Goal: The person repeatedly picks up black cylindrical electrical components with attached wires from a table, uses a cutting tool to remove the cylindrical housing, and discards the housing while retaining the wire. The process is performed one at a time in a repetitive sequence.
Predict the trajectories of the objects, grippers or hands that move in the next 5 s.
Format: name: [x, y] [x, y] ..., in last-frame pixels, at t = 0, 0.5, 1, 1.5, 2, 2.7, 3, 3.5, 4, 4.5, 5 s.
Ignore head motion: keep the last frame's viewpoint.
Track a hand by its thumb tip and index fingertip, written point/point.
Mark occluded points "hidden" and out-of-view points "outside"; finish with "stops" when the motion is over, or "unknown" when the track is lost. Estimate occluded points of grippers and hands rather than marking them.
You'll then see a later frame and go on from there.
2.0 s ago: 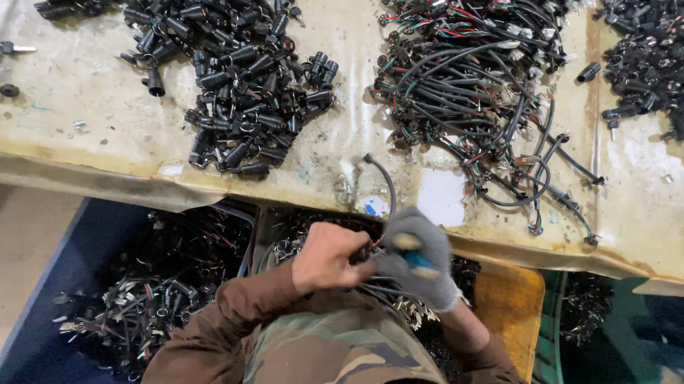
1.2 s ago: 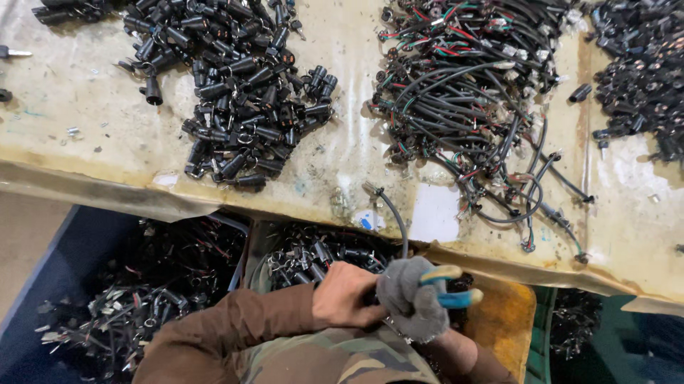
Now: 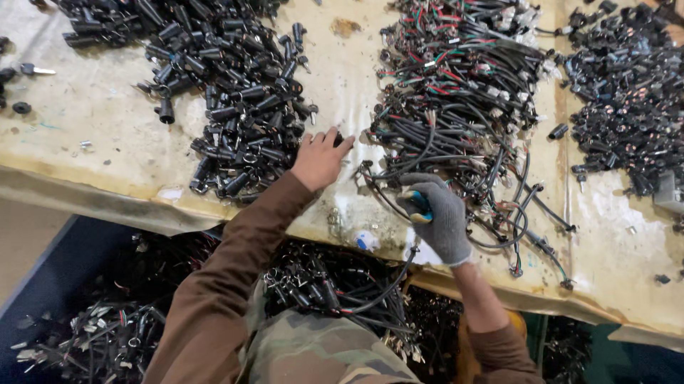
blue-handled pliers: [419, 206] [400, 231] [408, 228] [367, 230] [368, 236] [445, 276] [410, 311] [484, 326] [470, 327] [352, 179] [393, 233]
black cylindrical switch housing: hidden hidden [332, 177] [330, 174] [355, 191] [353, 271] [367, 295] [380, 298] [385, 312] [340, 291] hidden
black sleeved cable with connector: hidden hidden hidden [427, 186] [424, 200] [430, 203] [357, 243] [383, 238] [400, 248] [379, 294] hidden
black cylindrical switch housing: [336, 140] [333, 156] [333, 156] [333, 156] [333, 156] [333, 156] [333, 156] [333, 156] [333, 156] [333, 156] [321, 139]
black sleeved cable with connector: [423, 153] [405, 170] [405, 170] [405, 170] [405, 170] [405, 170] [405, 170] [405, 170] [405, 170] [394, 158] [457, 176]
curved black sleeved cable: [393, 208] [396, 222] [424, 220] stops
left hand: [337, 158]/[349, 136] [365, 210]/[366, 196] [345, 188]/[355, 166] [332, 183]/[330, 164] [353, 201]/[356, 179] [369, 284]/[371, 269] [369, 320]/[370, 298] [385, 313]/[384, 292] [397, 327]/[392, 307] [324, 330]/[357, 295] [341, 156]/[339, 141]
right hand: [396, 200]/[407, 188] [397, 229]/[398, 218] [410, 226]/[407, 218] [364, 235]/[367, 219] [367, 241]/[370, 221] [398, 262]/[411, 250] [390, 320]/[387, 297] [459, 323]/[453, 305] [460, 337]/[439, 326] [345, 190]/[354, 180] [391, 221]/[395, 215]

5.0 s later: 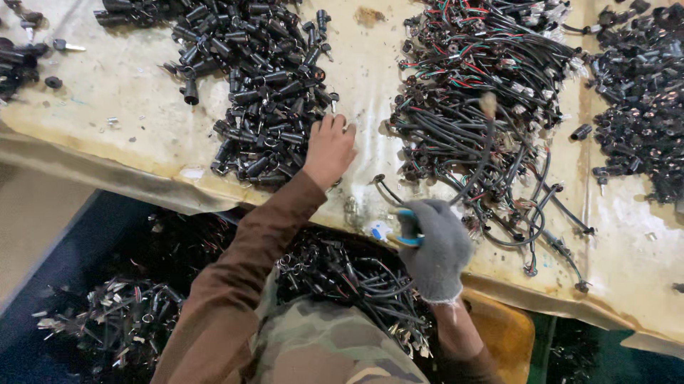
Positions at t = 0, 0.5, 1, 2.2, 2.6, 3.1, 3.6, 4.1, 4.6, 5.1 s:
blue-handled pliers: [407, 227] [392, 226] [426, 257] [427, 204] stops
black cylindrical switch housing: [339, 128] [364, 199] [376, 265] [450, 289] [437, 281] [420, 276] [418, 302] [388, 369] outside outside
black sleeved cable with connector: [479, 171] [419, 179] [458, 202] [466, 160] stops
small round black switch insert: hidden hidden hidden hidden hidden hidden hidden hidden outside [385, 358]
left hand: [357, 148]/[355, 131] [364, 213]/[377, 198] [367, 276]/[374, 264] [406, 310]/[416, 289] [398, 318]/[403, 297] [389, 312]/[392, 290] [387, 326]/[391, 304] [370, 357]/[380, 333] [363, 357]/[374, 336] [357, 374]/[362, 345]
right hand: [406, 214]/[411, 208] [389, 231]/[392, 214] [425, 236]/[421, 227] [467, 311]/[481, 322] [480, 274]/[493, 282] [492, 258]/[499, 263] [518, 276]/[509, 267] [535, 312]/[523, 284] [529, 367]/[517, 325] [387, 371]/[376, 347]

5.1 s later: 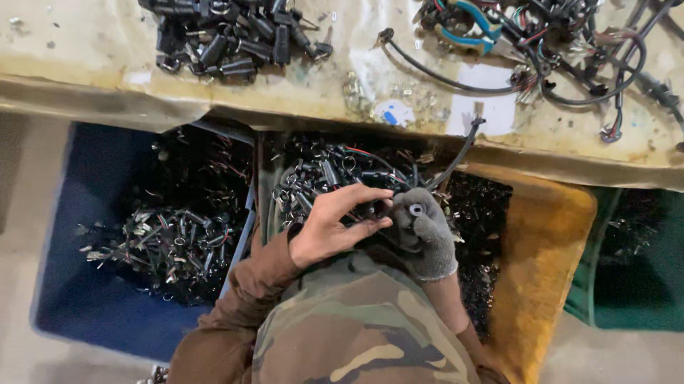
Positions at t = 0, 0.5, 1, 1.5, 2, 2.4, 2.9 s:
black cylindrical switch housing: [369, 209] [349, 205] [361, 218] [367, 210] [366, 206] [317, 156] [348, 172]
small round black switch insert: [416, 209] [381, 213] [387, 217] [396, 207] [382, 205] hidden hidden
left hand: [383, 225]/[386, 193] [361, 217]/[359, 188] [370, 234]/[373, 198] [361, 228]/[376, 188] [372, 222]/[378, 185] [308, 143]/[320, 147] [352, 162]/[355, 167]
right hand: [419, 220]/[405, 202] [380, 218]/[378, 205] [390, 218]/[395, 208] [379, 211]/[380, 202] [383, 211]/[382, 203] [426, 178]/[400, 171] [398, 198]/[381, 186]

